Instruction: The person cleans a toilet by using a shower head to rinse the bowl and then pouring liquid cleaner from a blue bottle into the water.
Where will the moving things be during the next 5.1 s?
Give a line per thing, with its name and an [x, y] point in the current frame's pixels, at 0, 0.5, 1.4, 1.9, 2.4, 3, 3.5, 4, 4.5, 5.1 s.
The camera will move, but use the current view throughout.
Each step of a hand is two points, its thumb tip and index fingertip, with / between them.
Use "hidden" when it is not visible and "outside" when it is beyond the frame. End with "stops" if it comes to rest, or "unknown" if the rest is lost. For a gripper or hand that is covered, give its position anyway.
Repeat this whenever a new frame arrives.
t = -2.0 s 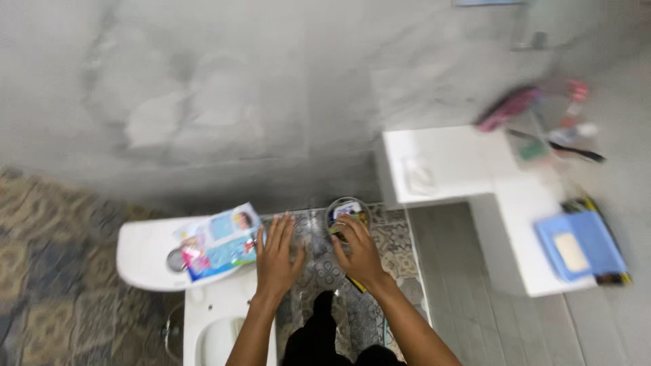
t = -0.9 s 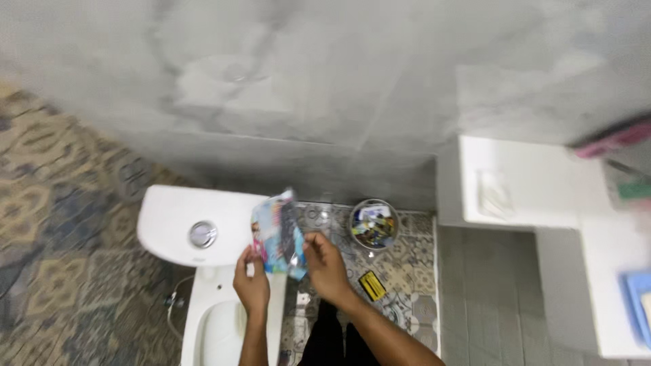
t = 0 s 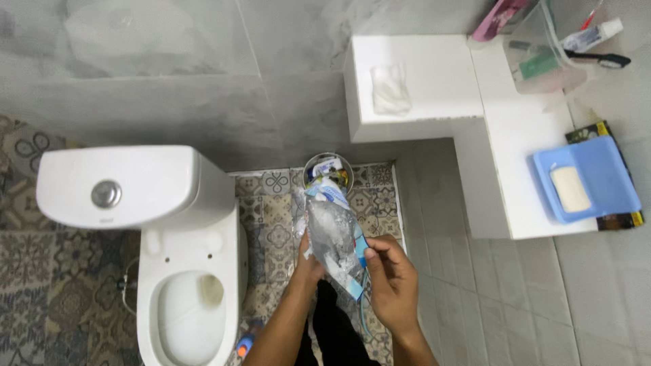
blue and white detergent pouch: [334, 236] [343, 278] [378, 269] [370, 270] stops
blue bottle with orange cap: [245, 347] [245, 347] [245, 347] [245, 347] [269, 334] [324, 319] [363, 308] [350, 311] stops
left hand: [315, 220]/[334, 215] [320, 272]/[329, 267] [381, 289]/[378, 281] [311, 327]/[307, 322] [281, 314]/[267, 309] [329, 304]/[318, 287] [358, 306]/[355, 288] [292, 334]/[282, 319] outside outside
right hand: [367, 253]/[360, 244] [364, 303]/[362, 295] [382, 289]/[387, 278] [323, 322]/[326, 308] [275, 327]/[278, 302] [323, 295]/[333, 282] [358, 291]/[374, 283] [292, 339]/[288, 326] outside outside

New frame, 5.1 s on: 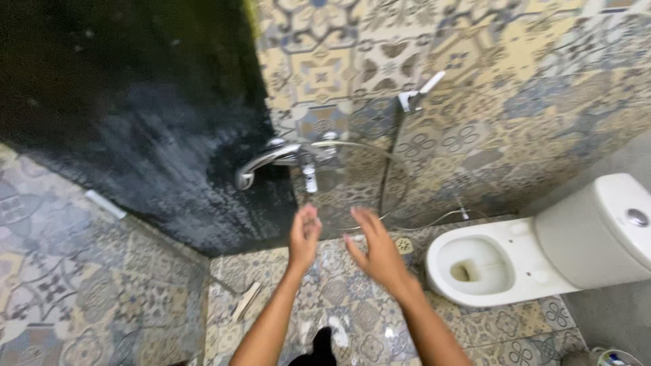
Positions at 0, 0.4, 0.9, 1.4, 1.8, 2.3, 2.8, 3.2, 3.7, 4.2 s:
chrome handheld shower head: [259, 166] [250, 180] [245, 161] [354, 180] [390, 212] [381, 221] [432, 236] [482, 284] outside outside
chrome faucet lever: [308, 171] [300, 173] [290, 176] [306, 182] [294, 163] [265, 147] stops
left hand: [318, 223]/[311, 208] [256, 178]/[265, 173] [284, 174]/[281, 161] [311, 187]/[304, 173] [310, 161]/[291, 138] [286, 145]/[268, 120] [403, 254]/[406, 235] [452, 328]/[470, 324] outside outside
right hand: [346, 239]/[354, 210] [278, 176]/[273, 152] [282, 161]/[280, 143] [374, 211]/[388, 196] [394, 241]/[406, 243] [384, 250]/[392, 241] [416, 258]/[425, 269] [456, 300]/[465, 300] outside [527, 350]/[517, 359]

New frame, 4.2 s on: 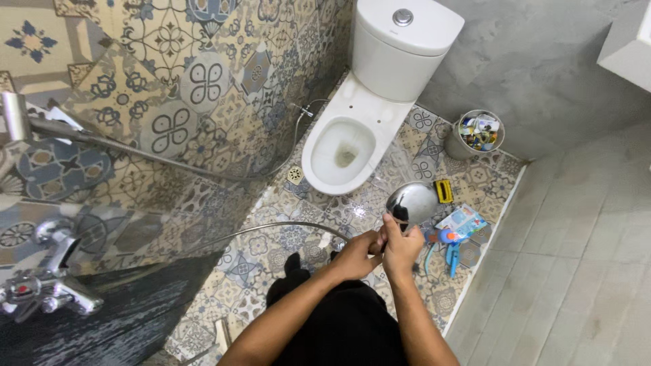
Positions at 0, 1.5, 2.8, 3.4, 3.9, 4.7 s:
chrome handheld shower head: [407, 211] [352, 217] [471, 102] outside [462, 3] outside
left hand: [381, 258]/[377, 248] [343, 264]/[335, 267] [384, 185]/[382, 177] [390, 97]/[388, 89] [415, 72]/[411, 66] [472, 44]/[470, 36]
right hand: [388, 215]/[388, 226] [331, 226]/[333, 235] [440, 131]/[442, 132] [431, 27]/[434, 26] [444, 21]/[445, 27] outside

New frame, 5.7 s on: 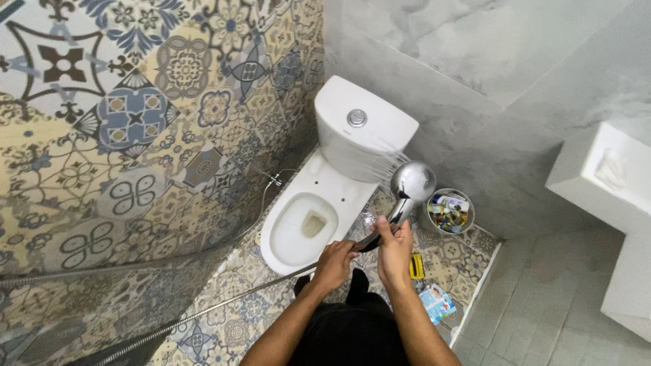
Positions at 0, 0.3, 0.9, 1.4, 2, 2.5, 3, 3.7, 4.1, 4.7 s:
chrome handheld shower head: [409, 194] [436, 199] [422, 182] [415, 184] [396, 240] [378, 279] outside outside outside outside
left hand: [353, 253]/[356, 245] [368, 252]/[370, 247] [351, 238]/[359, 224] [353, 247]/[357, 237] [329, 285]/[336, 279] [316, 328]/[324, 323] outside outside outside outside
right hand: [381, 218]/[384, 218] [405, 218]/[408, 219] [391, 210]/[395, 208] [388, 212]/[390, 209] [358, 266]/[365, 265] [342, 310]/[346, 308] outside outside outside outside

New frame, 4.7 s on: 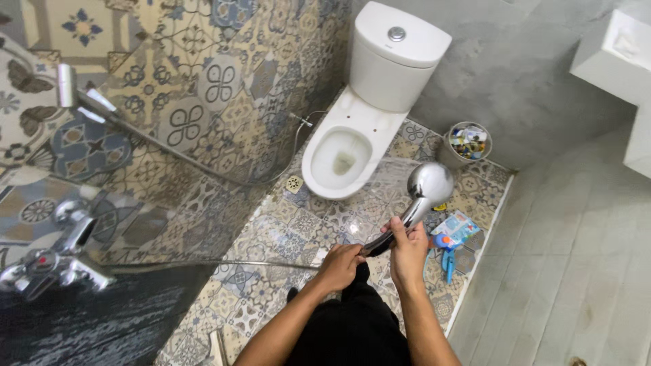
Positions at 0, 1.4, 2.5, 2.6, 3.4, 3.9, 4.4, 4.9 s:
chrome handheld shower head: [424, 195] [453, 104] [443, 38] [443, 38] [423, 56] [433, 84] [439, 134] [407, 165]
left hand: [359, 258]/[360, 257] [414, 160]/[415, 143] [397, 91]/[405, 84] [399, 95]/[406, 89] [390, 112]/[395, 106] [397, 138]/[402, 130] [403, 190]/[407, 181] [387, 230]/[391, 220]
right hand: [395, 219]/[397, 218] [431, 127]/[432, 126] [420, 49]/[423, 51] [421, 51]/[422, 55] [404, 68]/[406, 71] [415, 100]/[417, 103] [422, 156]/[422, 158] [396, 193]/[397, 195]

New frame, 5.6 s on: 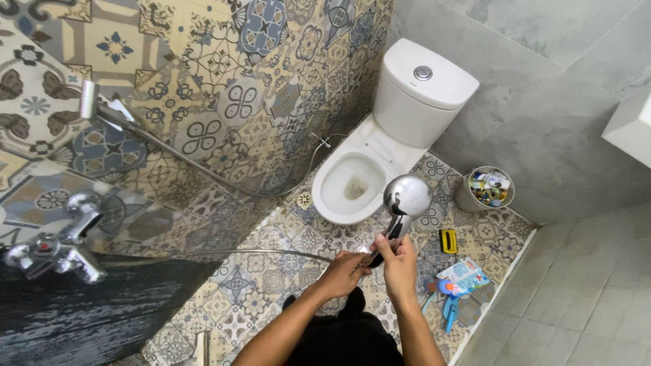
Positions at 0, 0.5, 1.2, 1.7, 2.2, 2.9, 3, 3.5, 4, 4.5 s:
chrome handheld shower head: [404, 207] [403, 214] [391, 211] [371, 210] [405, 203] [404, 181] [381, 178] [211, 206] [39, 241] outside
chrome faucet lever: [41, 255] [41, 255] [41, 255] [41, 255] [41, 255] [41, 255] [41, 255] [41, 255] [48, 260] [55, 265]
left hand: [367, 271]/[372, 263] [357, 277]/[364, 268] [355, 280]/[357, 270] [343, 277]/[343, 270] [362, 271]/[366, 262] [360, 253]/[362, 244] [348, 254]/[349, 243] [246, 251]/[236, 234] [87, 249]/[28, 240] [80, 264]/[55, 256]
right hand: [381, 235]/[382, 237] [374, 240]/[376, 243] [365, 235]/[367, 239] [347, 238]/[349, 238] [376, 229]/[377, 233] [378, 207]/[381, 211] [359, 207]/[362, 212] [222, 232]/[233, 232] [77, 249]/[91, 232] outside

